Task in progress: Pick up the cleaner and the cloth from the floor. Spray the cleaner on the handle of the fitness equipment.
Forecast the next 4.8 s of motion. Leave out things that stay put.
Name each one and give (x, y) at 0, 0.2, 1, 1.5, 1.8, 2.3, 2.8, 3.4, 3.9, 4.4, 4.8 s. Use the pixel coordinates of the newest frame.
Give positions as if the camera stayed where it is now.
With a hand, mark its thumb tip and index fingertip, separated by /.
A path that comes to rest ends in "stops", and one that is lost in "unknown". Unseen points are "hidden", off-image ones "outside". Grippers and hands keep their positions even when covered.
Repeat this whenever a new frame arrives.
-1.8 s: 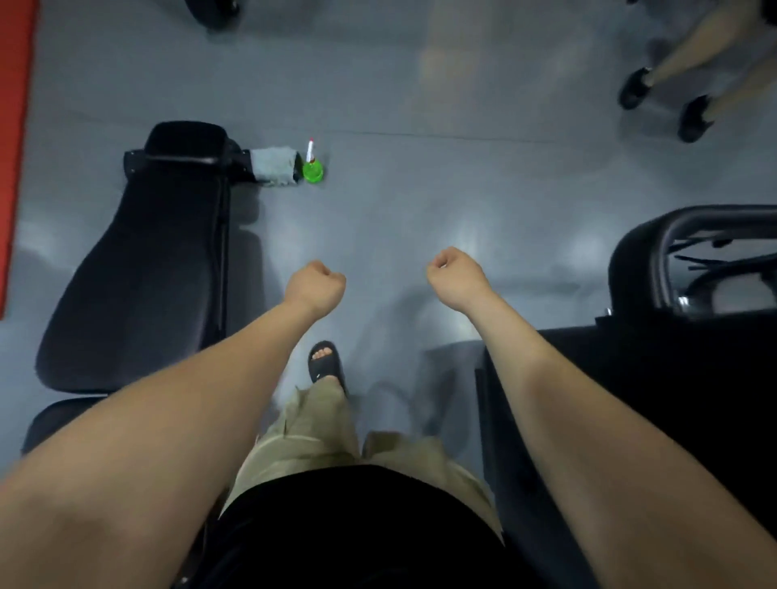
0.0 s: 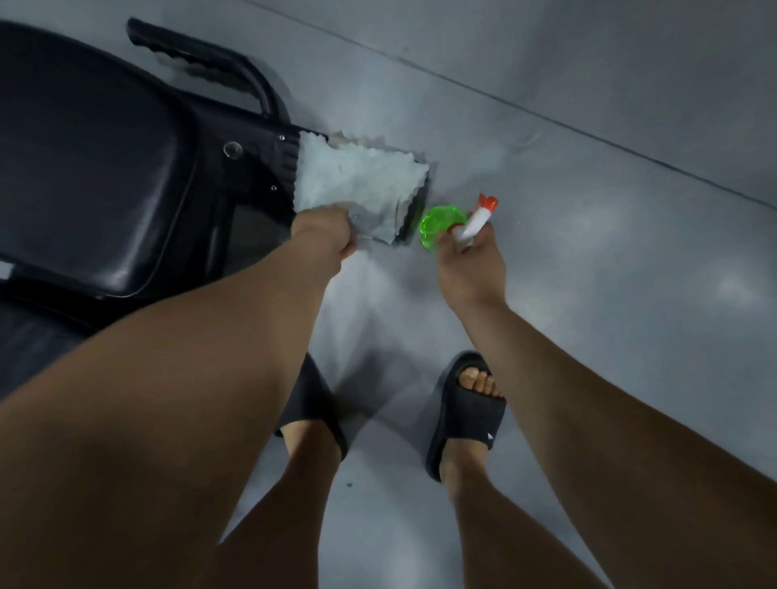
light blue cloth: (357, 186) (344, 204) hidden hidden hidden hidden hidden hidden hidden hidden hidden
beige cloth: hidden (333, 157) outside hidden hidden hidden hidden hidden hidden hidden hidden
left hand: (347, 211)/(345, 216) (330, 215)/(331, 224) unknown

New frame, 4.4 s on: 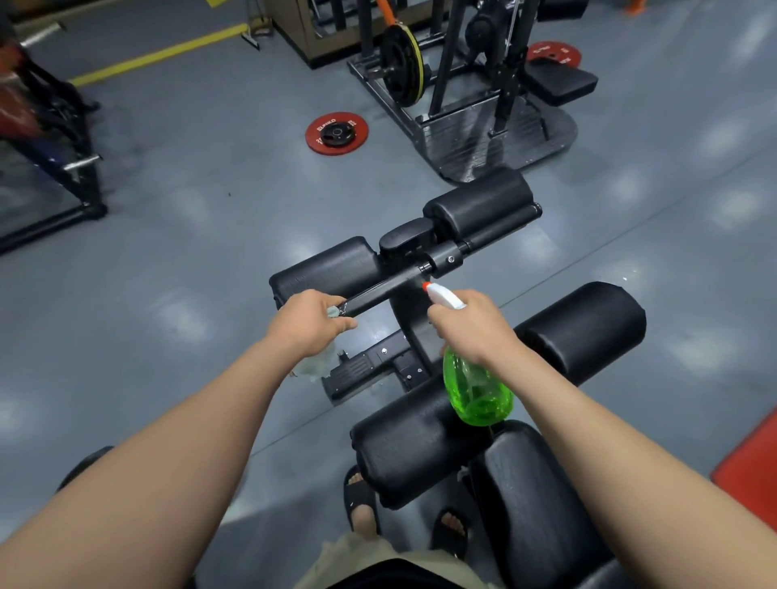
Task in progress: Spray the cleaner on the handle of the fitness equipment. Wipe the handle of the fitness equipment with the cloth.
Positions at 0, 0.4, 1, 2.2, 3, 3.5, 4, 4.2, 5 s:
green spray bottle: (474, 376) (456, 387) (477, 376) (532, 322) (550, 425) (512, 453) stops
light blue cloth: (318, 353) (319, 356) (327, 339) (417, 306) (483, 370) (500, 392) (514, 395) (512, 389) (486, 389)
left hand: (357, 322)/(340, 301) (356, 322)/(341, 302) (357, 302)/(342, 303) (452, 262)/(431, 265) (491, 326)/(484, 335) (504, 365)/(501, 359) (505, 371)/(506, 367) (501, 364)/(508, 360) (483, 357)/(484, 361)
right hand: (439, 315)/(450, 327) (408, 327)/(416, 334) (449, 309)/(452, 321) (548, 245)/(544, 260) (565, 365)/(586, 384) (542, 468)/(550, 462) (567, 423)/(570, 432) (543, 378)/(538, 385) (512, 358)/(508, 360)

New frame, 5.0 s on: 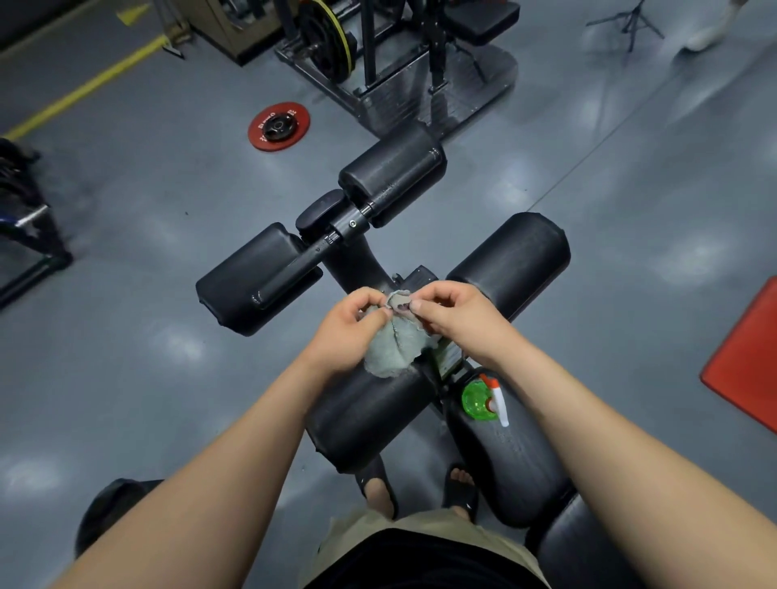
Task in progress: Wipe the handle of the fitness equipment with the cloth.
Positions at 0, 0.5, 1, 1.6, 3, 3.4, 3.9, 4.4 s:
light blue cloth: (395, 340) (353, 300) (358, 322) (395, 331) (318, 261) (303, 265) (300, 253) (297, 252)
beige cloth: (421, 328) (431, 296) (430, 295) hidden hidden (452, 326) stops
left hand: (388, 310)/(391, 313) (319, 301)/(335, 287) (341, 299)/(344, 298) (367, 342)/(391, 303) (262, 302)/(256, 287) (264, 301)/(256, 289) stops
right hand: (412, 304)/(408, 308) (469, 273)/(468, 284) (471, 282)/(475, 293) (431, 339)/(428, 323) (326, 244)/(323, 231) (315, 255)/(312, 246) (303, 258)/(304, 239) (291, 265)/(292, 246)

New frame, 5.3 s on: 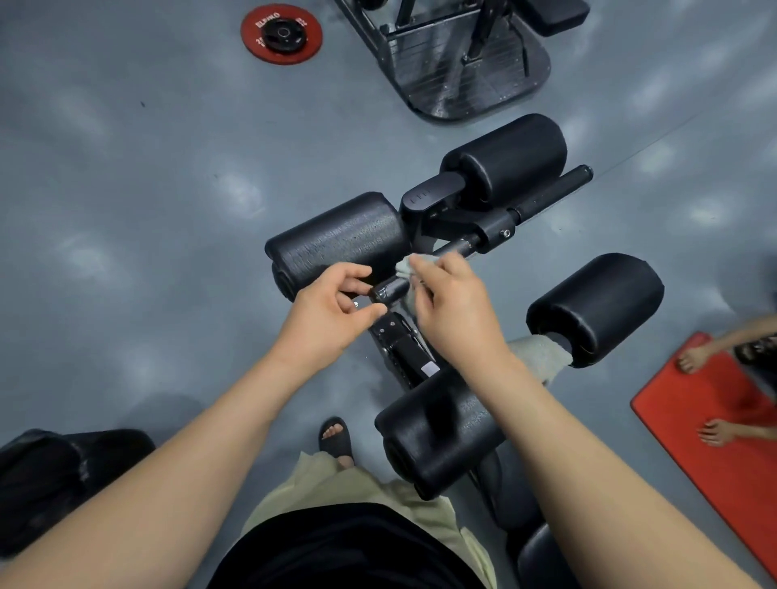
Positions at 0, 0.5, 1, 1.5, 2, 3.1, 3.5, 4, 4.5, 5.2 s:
light blue cloth: (414, 270) (383, 295) (406, 286) (420, 281) (426, 266) (418, 269) (418, 268) (429, 255) (423, 290) (474, 259)
left hand: (383, 305)/(372, 273) (336, 299)/(358, 269) (367, 293)/(374, 293) (373, 292)/(372, 295) (373, 292)/(372, 296) (380, 306)/(364, 301) (380, 306)/(355, 292) (360, 288)/(371, 271) (418, 283)/(426, 271) (466, 243)/(466, 248)
right hand: (419, 280)/(410, 259) (394, 308)/(382, 279) (412, 309)/(405, 286) (417, 293)/(416, 283) (426, 270)/(421, 253) (435, 264)/(416, 258) (439, 266)/(419, 252) (435, 280)/(422, 258) (435, 301)/(440, 294) (468, 263)/(465, 265)

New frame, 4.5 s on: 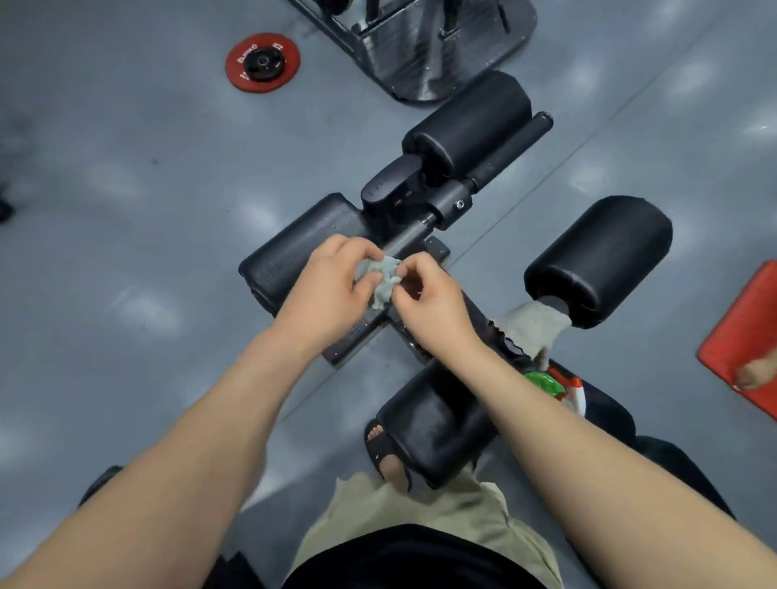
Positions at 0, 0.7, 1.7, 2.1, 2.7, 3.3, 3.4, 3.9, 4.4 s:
light blue cloth: (381, 279) (430, 238) (365, 291) (467, 201) (516, 176) (541, 147) (528, 157) (551, 143) (528, 152)
left hand: (372, 274)/(379, 260) (413, 223)/(418, 228) (364, 281)/(362, 256) (456, 182)/(454, 178) (498, 174)/(482, 174) (524, 139)/(522, 104) (514, 161)/(511, 115) (556, 115)/(536, 127) (530, 130)/(514, 115)
right hand: (398, 288)/(400, 280) (424, 243)/(423, 246) (369, 307)/(377, 332) (475, 222)/(471, 255) (536, 179)/(520, 205) (548, 168)/(554, 191) (536, 172)/(532, 184) (567, 147)/(561, 154) (528, 163)/(531, 170)

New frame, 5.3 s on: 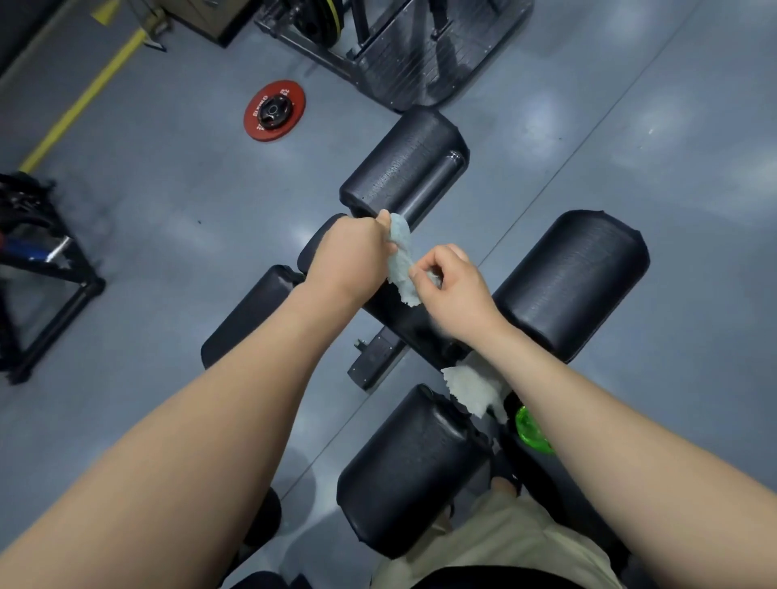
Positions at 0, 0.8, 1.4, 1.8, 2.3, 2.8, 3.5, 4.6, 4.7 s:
light blue cloth: (402, 259) (427, 206) (417, 181) (401, 205) (421, 194) (415, 210) (398, 273) (414, 459) (418, 463)
left hand: (383, 236)/(381, 218) (345, 222)/(352, 235) (345, 227)/(353, 250) (342, 230)/(351, 254) (341, 231)/(352, 253) (344, 231)/(347, 256) (347, 235)/(350, 243) (409, 432)/(404, 429) (409, 438)/(407, 434)
right hand: (414, 269)/(422, 279) (449, 197)/(440, 172) (436, 168)/(437, 170) (413, 159)/(430, 183) (422, 181)/(428, 172) (433, 207)/(435, 208) (403, 270)/(408, 262) (573, 471)/(590, 460) (563, 464)/(590, 449)

